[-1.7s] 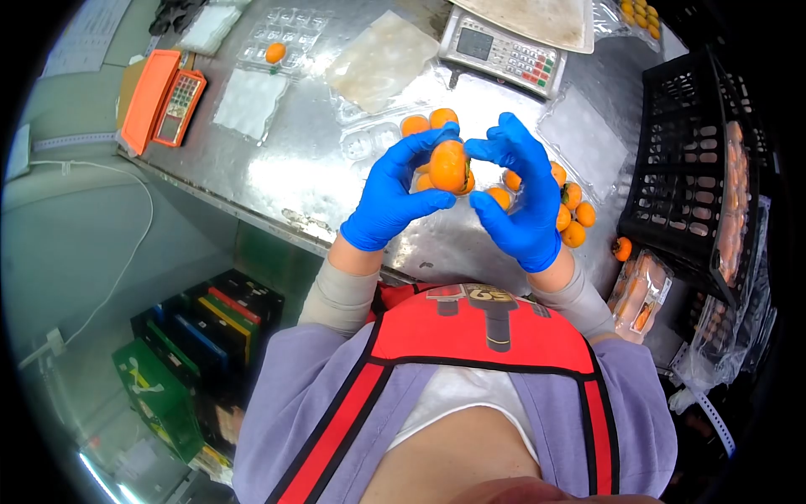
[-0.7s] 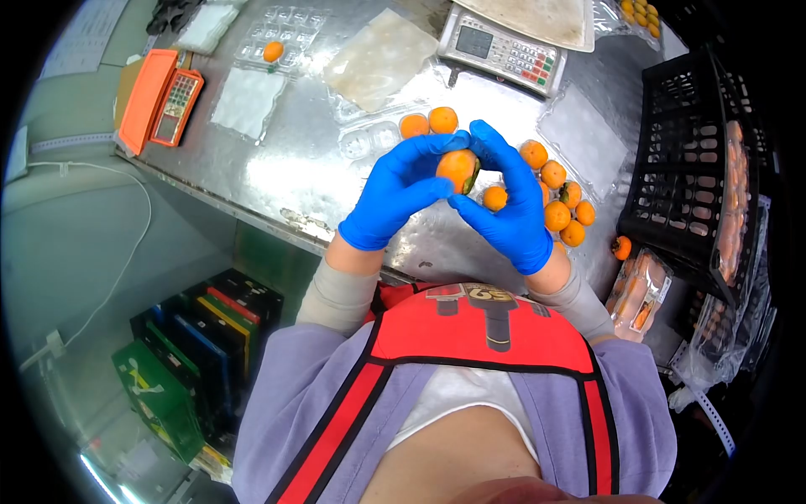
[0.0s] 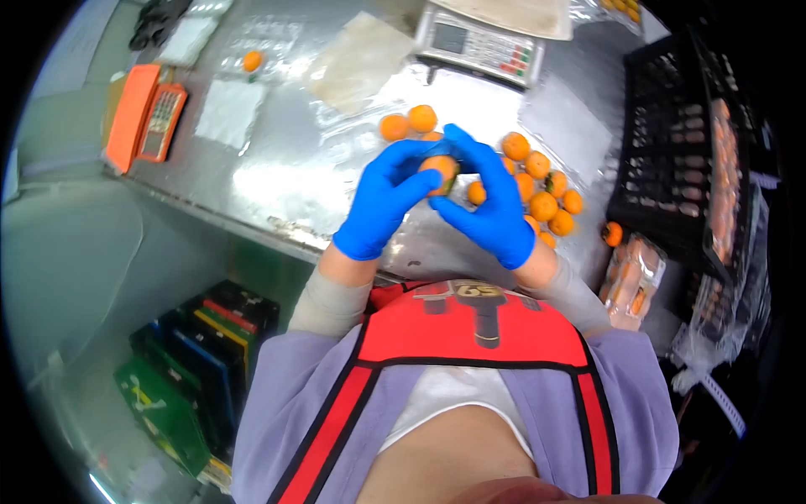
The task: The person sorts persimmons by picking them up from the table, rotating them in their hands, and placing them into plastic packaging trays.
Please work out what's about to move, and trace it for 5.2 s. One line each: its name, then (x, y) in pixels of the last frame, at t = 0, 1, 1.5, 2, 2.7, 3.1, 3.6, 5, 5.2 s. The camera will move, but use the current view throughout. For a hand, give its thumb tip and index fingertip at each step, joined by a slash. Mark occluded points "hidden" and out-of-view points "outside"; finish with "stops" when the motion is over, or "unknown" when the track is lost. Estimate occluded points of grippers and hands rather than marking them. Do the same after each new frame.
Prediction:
orange persimmon: (438, 174) (501, 226) (471, 241) (467, 244) (467, 244) (467, 244) (467, 244) (540, 167) (536, 170)
clear plastic tray full of persimmons: (529, 192) (530, 195) (538, 204) (549, 217) (619, 211) (548, 3) outside stops
left hand: (430, 173)/(435, 147) (496, 235)/(510, 198) (473, 257)/(489, 231) (509, 187)/(502, 172) (568, 157)/(558, 123) outside outside (405, 177)/(388, 145) (421, 169)/(406, 139)
right hand: (436, 198)/(451, 133) (559, 241)/(561, 229) (573, 241)/(569, 239) (579, 248)/(573, 242) (654, 273)/(666, 248) (619, 39)/(614, 25) (567, 19)/(568, 12) (531, 172)/(545, 147) (523, 176)/(536, 152)

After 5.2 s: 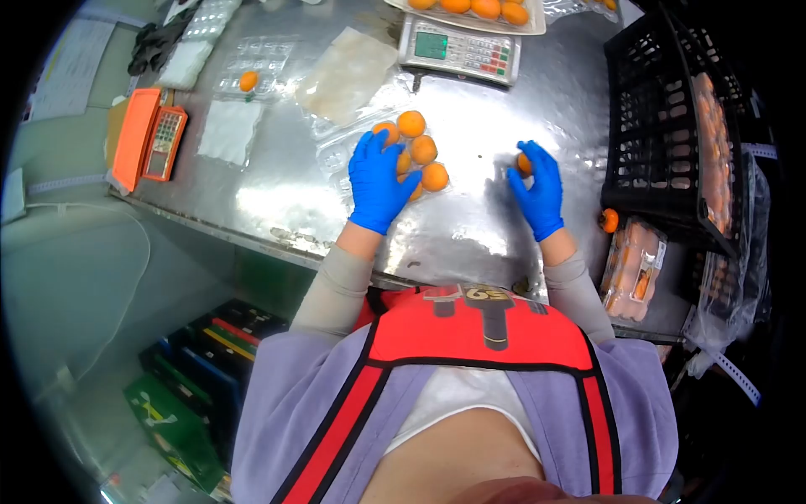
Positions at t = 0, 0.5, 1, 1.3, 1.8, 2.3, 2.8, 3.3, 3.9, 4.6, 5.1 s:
orange persimmon: (435, 176) (436, 175) (498, 191) (540, 230) (585, 245) (518, 206) (515, 185) (503, 175) (504, 176) (491, 167) (474, 163)
left hand: (412, 171)/(395, 144) (430, 187)/(441, 158) (490, 211)/(501, 172) (525, 243)/(548, 212) (540, 231)/(552, 194) (505, 203)/(519, 165) (492, 163)/(514, 164) (503, 207)/(486, 127) (498, 218)/(487, 131) (486, 217)/(487, 140) (483, 194)/(469, 131)
right hand: (512, 169)/(522, 145) (488, 211)/(494, 183) (512, 191)/(502, 169) (543, 242)/(542, 212) (566, 260)/(628, 226) (502, 229)/(567, 171) (502, 212)/(553, 143) (531, 207)/(555, 132) (495, 204)/(542, 131) (485, 196)/(521, 125) (484, 176)/(497, 123)

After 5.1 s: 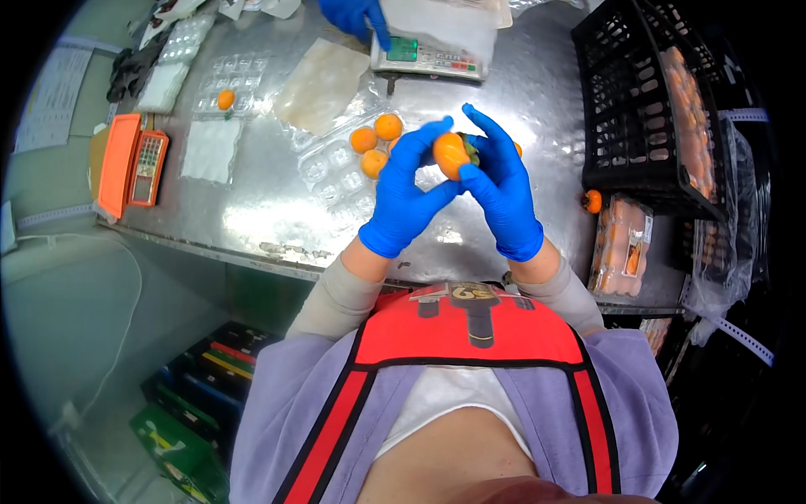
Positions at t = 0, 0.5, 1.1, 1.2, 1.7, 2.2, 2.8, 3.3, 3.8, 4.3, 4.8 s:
orange persimmon: (452, 155) (448, 158) (346, 140) (307, 116) (233, 94) (314, 66) (349, 68) (357, 70) (338, 70) (261, 79) (242, 95)
left hand: (464, 185)/(444, 125) (468, 193)/(452, 131) (386, 150)/(407, 128) (329, 124)/(343, 106) (250, 99)/(225, 95) (340, 116)/(323, 84) (361, 117)/(397, 109) (372, 121)/(389, 108) (403, 142)/(377, 98) (283, 90)/(252, 87) (257, 101)/(230, 99)
right hand: (462, 167)/(470, 115) (494, 123)/(473, 108) (429, 175)/(427, 115) (435, 164)/(436, 109) (446, 146)/(444, 111) (420, 133)/(412, 95) (414, 93)/(409, 63) (396, 132)/(401, 73) (410, 105)/(380, 107) (424, 110)/(407, 106) (451, 123)/(438, 115)

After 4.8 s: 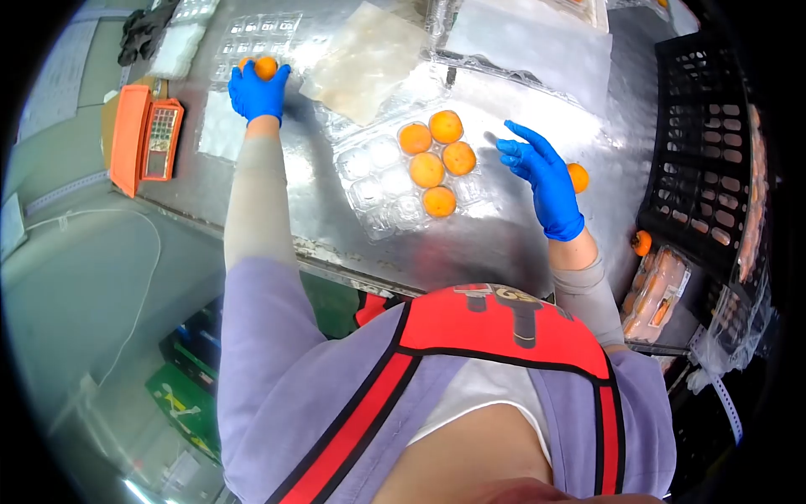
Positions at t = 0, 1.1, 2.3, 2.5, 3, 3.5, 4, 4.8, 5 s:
orange persimmon: (438, 202) (493, 226) (555, 242) (561, 235) (575, 240) (578, 245) (550, 243) (555, 274) (542, 252)
left hand: (286, 71)/(253, 68) (492, 245)/(489, 196) (532, 240)/(529, 204) (522, 243)/(522, 227) (525, 229)/(532, 194) (531, 225)/(534, 172) (536, 245)/(522, 146) (480, 159)/(483, 133) (502, 193)/(518, 165)
right hand: (526, 147)/(510, 128) (525, 227)/(497, 193) (530, 241)/(581, 190) (534, 237)/(588, 168) (600, 226)/(547, 160) (547, 238)/(618, 176) (562, 238)/(607, 148) (520, 239)/(583, 166) (519, 232)/(568, 174)

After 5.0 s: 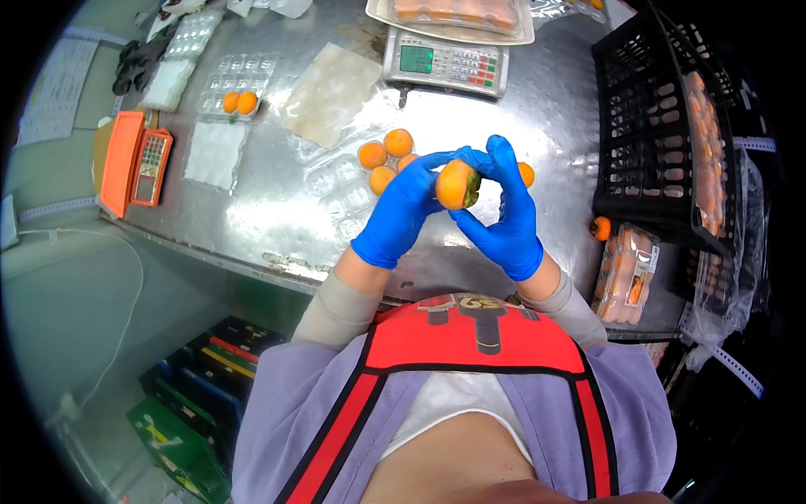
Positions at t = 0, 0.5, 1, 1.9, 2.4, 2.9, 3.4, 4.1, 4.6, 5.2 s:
orange persimmon: (457, 185) (453, 188) (350, 122) (258, 78) (254, 83) stops
orange persimmon: (382, 180) (382, 180) (382, 180) (382, 180) (399, 190) (413, 192) (445, 182) (329, 142) stops
orange persimmon: (373, 155) (373, 155) (373, 155) (373, 155) (373, 155) (373, 155) (373, 155) (373, 155) (399, 177) (413, 176)
left hand: (437, 173)/(453, 154) (458, 220)/(442, 141) (372, 139)/(346, 103) (301, 84)/(278, 66) (406, 204)/(394, 168) (405, 206)/(415, 164) (431, 206)/(418, 153) (347, 147)/(304, 120) (403, 188)/(396, 161) (416, 195)/(407, 157)
right hand: (459, 207)/(486, 142) (472, 208)/(506, 126) (478, 164)/(485, 124) (441, 191)/(442, 153) (456, 201)/(456, 158) (461, 198)/(469, 159) (447, 201)/(463, 137) (454, 197)/(459, 151) unknown

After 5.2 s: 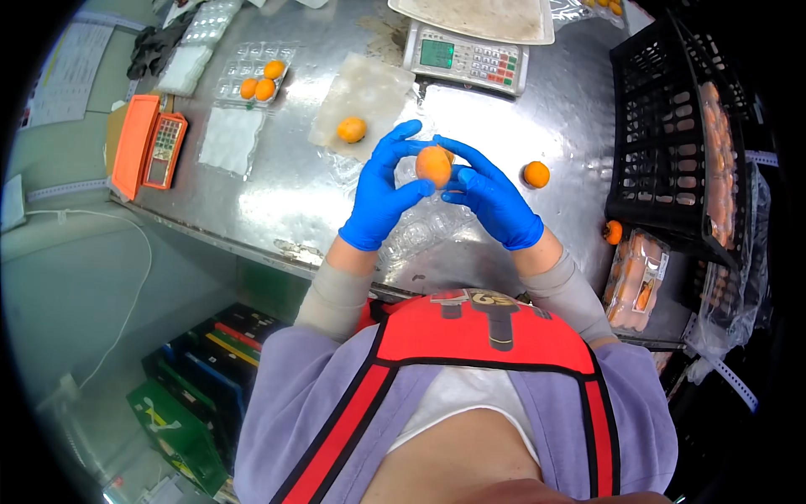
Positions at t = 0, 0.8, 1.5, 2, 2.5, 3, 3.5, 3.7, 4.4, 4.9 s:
orange persimmon: (433, 166) (449, 172) (453, 172) (455, 172) (448, 170) (414, 167) hidden hidden hidden hidden
orange persimmon: (445, 173) (445, 173) (445, 173) (445, 173) (445, 173) (445, 173) (445, 173) (461, 176) (471, 169) (478, 170)
left hand: (434, 187)/(427, 149) (444, 173)/(446, 148) (458, 203)/(450, 145) (464, 202)/(452, 146) (451, 190)/(443, 145) (421, 181)/(413, 148) (442, 170)/(449, 137) (458, 178)/(462, 152) (474, 185)/(471, 147) (471, 152)/(479, 132)
right hand: (456, 178)/(444, 144) (443, 194)/(460, 134) (451, 185)/(457, 137) (487, 157)/(472, 132) (461, 190)/(463, 141) (474, 175)/(483, 139) (475, 179)/(479, 143) (478, 184)/(474, 146) (491, 153)/(463, 146) (505, 157)/(470, 138)

